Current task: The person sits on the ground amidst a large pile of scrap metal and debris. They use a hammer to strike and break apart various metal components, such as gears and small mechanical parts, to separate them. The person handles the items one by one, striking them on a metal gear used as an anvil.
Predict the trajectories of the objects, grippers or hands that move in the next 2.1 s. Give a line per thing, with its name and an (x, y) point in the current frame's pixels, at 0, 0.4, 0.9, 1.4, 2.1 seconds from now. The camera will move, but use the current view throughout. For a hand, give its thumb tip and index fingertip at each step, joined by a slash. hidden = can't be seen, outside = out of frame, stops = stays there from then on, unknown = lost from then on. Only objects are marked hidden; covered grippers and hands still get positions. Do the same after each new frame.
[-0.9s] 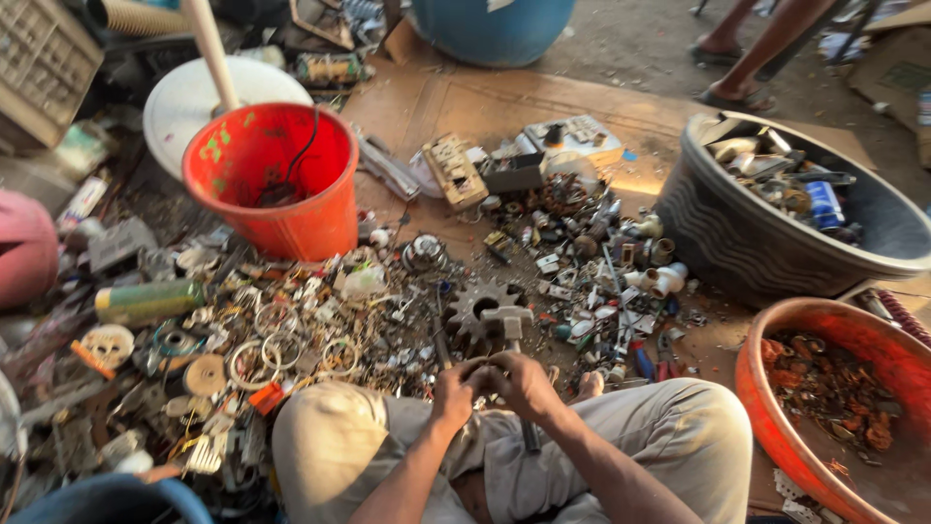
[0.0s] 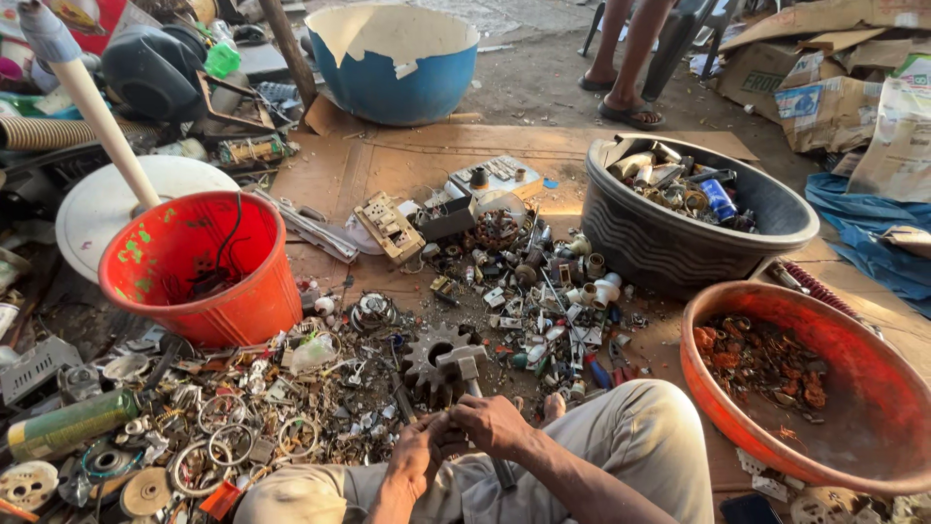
left hand: (441, 415)/(452, 415) (422, 414)/(435, 412) (423, 411)/(437, 405) (423, 411)/(433, 402) (412, 411)/(422, 404)
right hand: (455, 437)/(453, 422) (471, 394)/(464, 399) (461, 401)/(458, 405) (463, 404)/(457, 405) (483, 392)/(465, 393)

